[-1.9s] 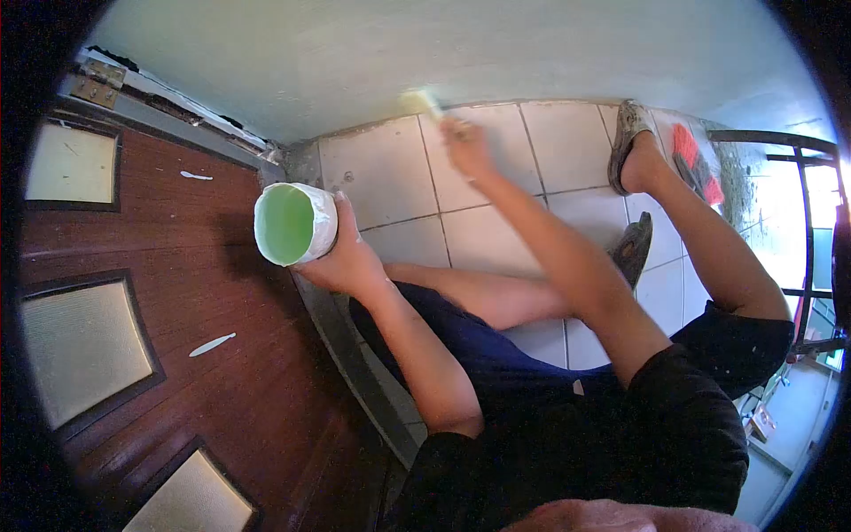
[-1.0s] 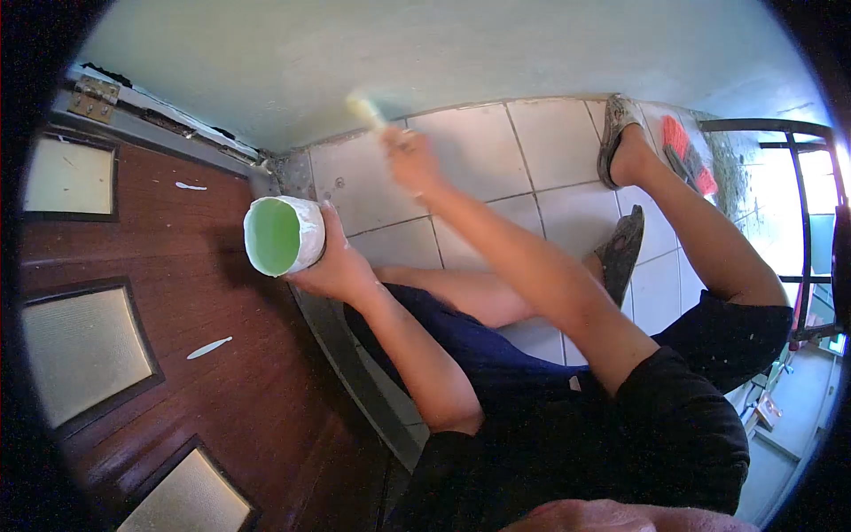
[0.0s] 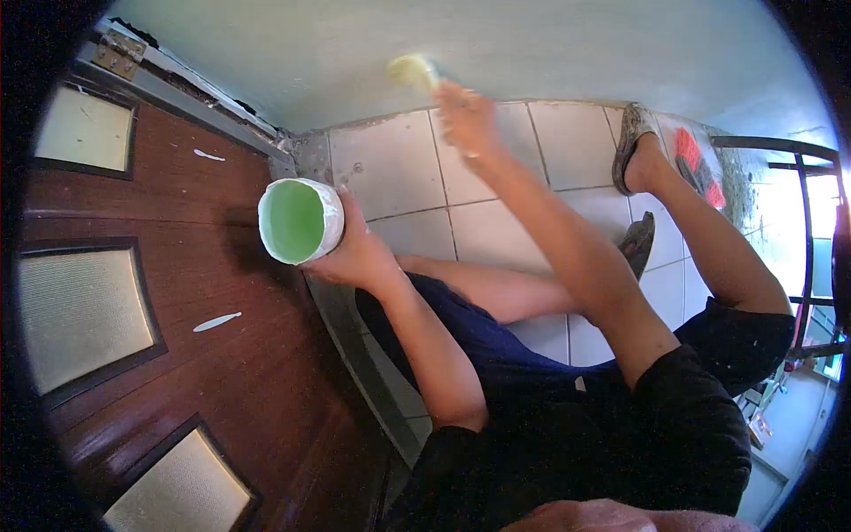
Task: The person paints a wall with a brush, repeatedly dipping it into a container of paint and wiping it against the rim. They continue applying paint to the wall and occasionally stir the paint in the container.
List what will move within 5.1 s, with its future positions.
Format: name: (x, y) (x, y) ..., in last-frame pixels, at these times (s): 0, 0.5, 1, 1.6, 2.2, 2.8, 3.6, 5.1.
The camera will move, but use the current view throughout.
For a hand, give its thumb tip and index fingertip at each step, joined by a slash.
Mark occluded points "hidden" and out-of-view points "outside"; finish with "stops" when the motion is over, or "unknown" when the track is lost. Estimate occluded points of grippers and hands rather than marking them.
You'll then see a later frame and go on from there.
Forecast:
white cup of green paint: (300, 221) (301, 218) (314, 210) (330, 195) (344, 186) (348, 186) (351, 185) (504, 173)
paint-covered paintbrush: (425, 77) (511, 63) (490, 70) (448, 101) (618, 99) (558, 95) (515, 96) (648, 109)
left hand: (343, 189)/(290, 215) (344, 186)/(292, 214) (358, 180)/(301, 207) (378, 170)/(317, 193) (394, 166)/(333, 184) (395, 165)/(332, 181) (401, 165)/(342, 180) (515, 203)/(476, 146)
right hand: (438, 95)/(429, 93) (499, 77)/(495, 90) (502, 85)/(495, 86) (449, 113)/(450, 127) (607, 107)/(597, 109) (570, 109)/(562, 113) (522, 114)/(513, 114) (679, 123)/(671, 133)

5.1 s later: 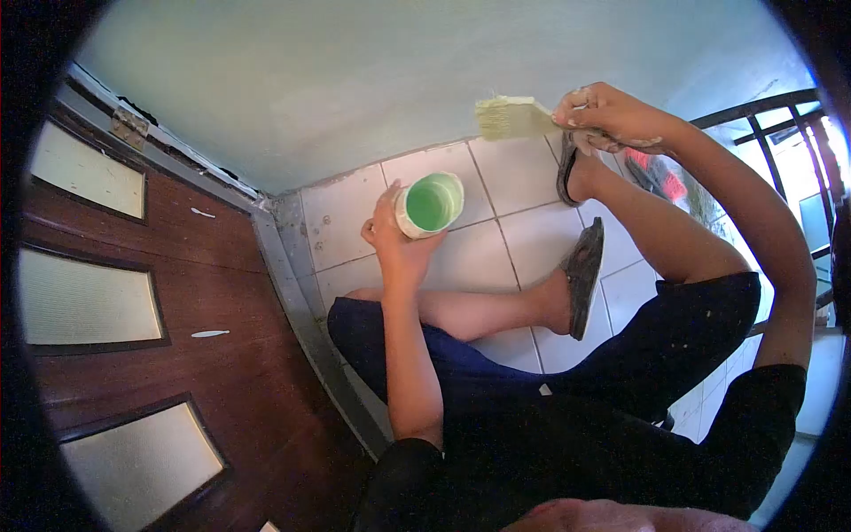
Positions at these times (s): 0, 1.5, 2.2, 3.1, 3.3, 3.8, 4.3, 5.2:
white cup of green paint: (429, 205) (485, 237) stops
paint-covered paintbrush: (529, 118) (493, 218) (494, 224) (492, 226) (498, 231) (494, 224) stops
left hand: (444, 229)/(402, 187) (498, 256)/(475, 203) (502, 255)/(481, 204) (502, 255)/(483, 205) (502, 257)/(486, 206) (503, 260)/(483, 206) (504, 265)/(486, 207) (502, 261)/(480, 203)
right hand: (557, 120)/(561, 132) (520, 222)/(514, 212) (514, 232)/(515, 220) (522, 230)/(519, 230) (521, 231)/(521, 231) (526, 230)/(526, 228) (522, 229)/(523, 225) (525, 227)/(520, 218)

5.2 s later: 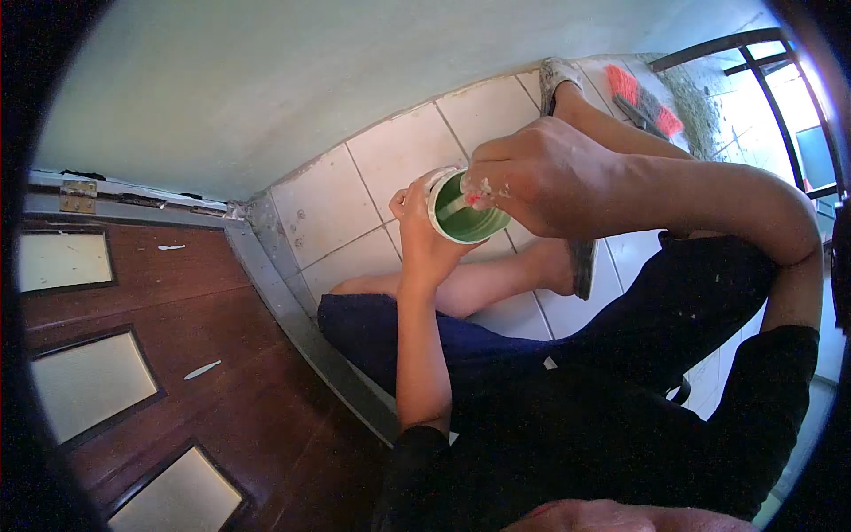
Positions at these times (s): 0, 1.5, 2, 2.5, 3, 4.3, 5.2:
white cup of green paint: (464, 209) (449, 194) (458, 199) (448, 204) (405, 195) (315, 198) (253, 256)
paint-covered paintbrush: (460, 203) (464, 196) (442, 180) (455, 145) (396, 128) (334, 134) (281, 145)
left hand: (486, 233)/(449, 173) (491, 234)/(459, 190) (487, 237)/(452, 180) (472, 227)/(431, 173) (438, 209)/(378, 178) (354, 208)/(299, 211) (282, 236)/(246, 258)
right hand: (498, 200)/(490, 191) (508, 234)/(498, 216) (475, 197)/(470, 170) (479, 78)/(487, 68) (413, 48)/(430, 41) (374, 117)/(361, 116) (307, 146)/(307, 148)

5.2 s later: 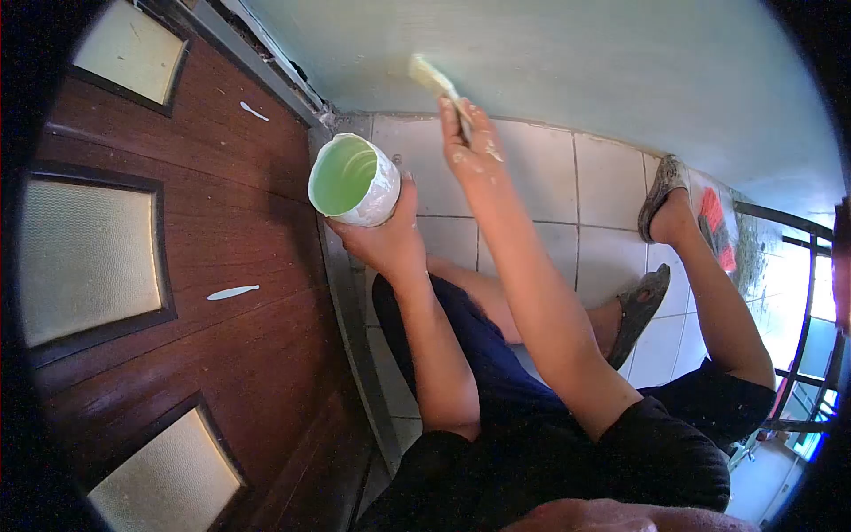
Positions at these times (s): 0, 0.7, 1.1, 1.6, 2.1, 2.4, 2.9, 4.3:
paint-covered paintbrush: (441, 84) (512, 87) (440, 66) (596, 120) (533, 136) (482, 125) (454, 123) (638, 116)
right hand: (470, 103)/(465, 105) (534, 116)/(523, 108) (455, 80)/(457, 77) (631, 152)/(621, 147) (583, 174)/(558, 164) (539, 174)/(516, 158) (488, 165)/(468, 160) (622, 132)/(612, 123)

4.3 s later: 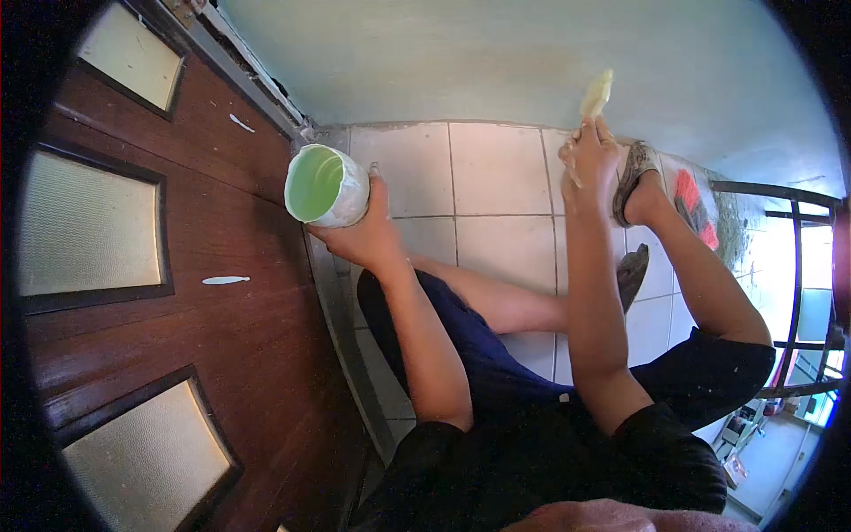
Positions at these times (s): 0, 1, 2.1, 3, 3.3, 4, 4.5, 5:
white cup of green paint: (326, 186) (327, 189) (323, 191) (329, 190) (339, 184) (380, 169) (433, 168) (498, 153)
paint-covered paintbrush: (594, 101) (605, 93) (605, 72) (587, 36) (586, 40) (651, 107) (571, 88) (619, 112)
left hand: (375, 173)/(313, 185) (376, 172)/(314, 188) (372, 173)/(310, 192) (379, 173)/(316, 189) (388, 171)/(322, 182) (428, 167)/(367, 172) (483, 171)/(415, 156) (538, 161)/(491, 139)
right hand: (580, 118)/(571, 111) (604, 115)/(602, 108) (601, 86)/(588, 81) (593, 53)/(581, 51) (561, 58)/(554, 64) (646, 122)/(645, 116) (576, 109)/(569, 111) (608, 119)/(596, 125)

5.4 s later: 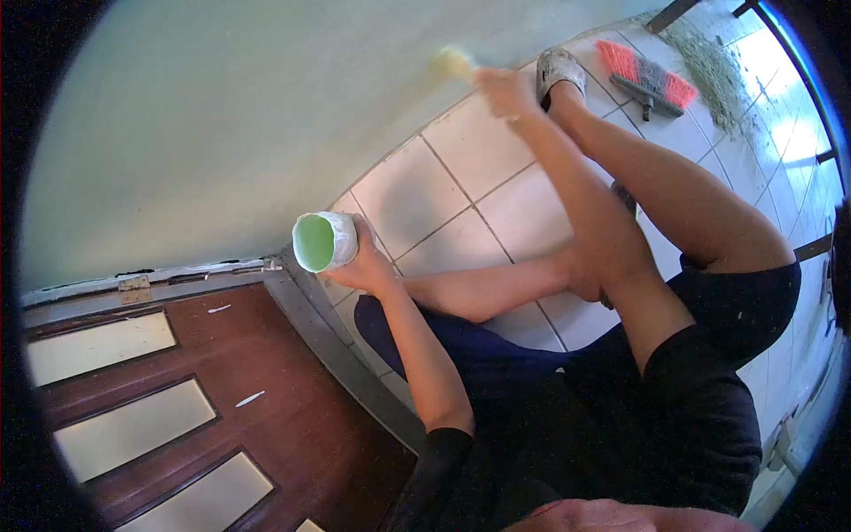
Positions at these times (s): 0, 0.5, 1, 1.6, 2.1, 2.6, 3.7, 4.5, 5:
white cup of green paint: (324, 242) (343, 222) (341, 225) (340, 227) (349, 219) (343, 222) (349, 215) (359, 208) (371, 204)
paint-covered paintbrush: (461, 66) (377, 108) (503, 3) (458, 15) (319, 106) outside hidden hidden (311, 59)
left hand: (357, 217)/(320, 235) (380, 202)/(336, 215) (377, 205)/(331, 220) (375, 209)/(329, 222) (383, 202)/(339, 214) (377, 207)/(333, 220) (387, 206)/(340, 211) (397, 205)/(347, 207) (409, 204)/(357, 202)
right hand: (473, 78)/(471, 83) (403, 112)/(401, 118) (480, 34)/(480, 38) (484, 23)/(477, 24) (348, 110)/(350, 106) outside outside outside (352, 56)/(374, 51)

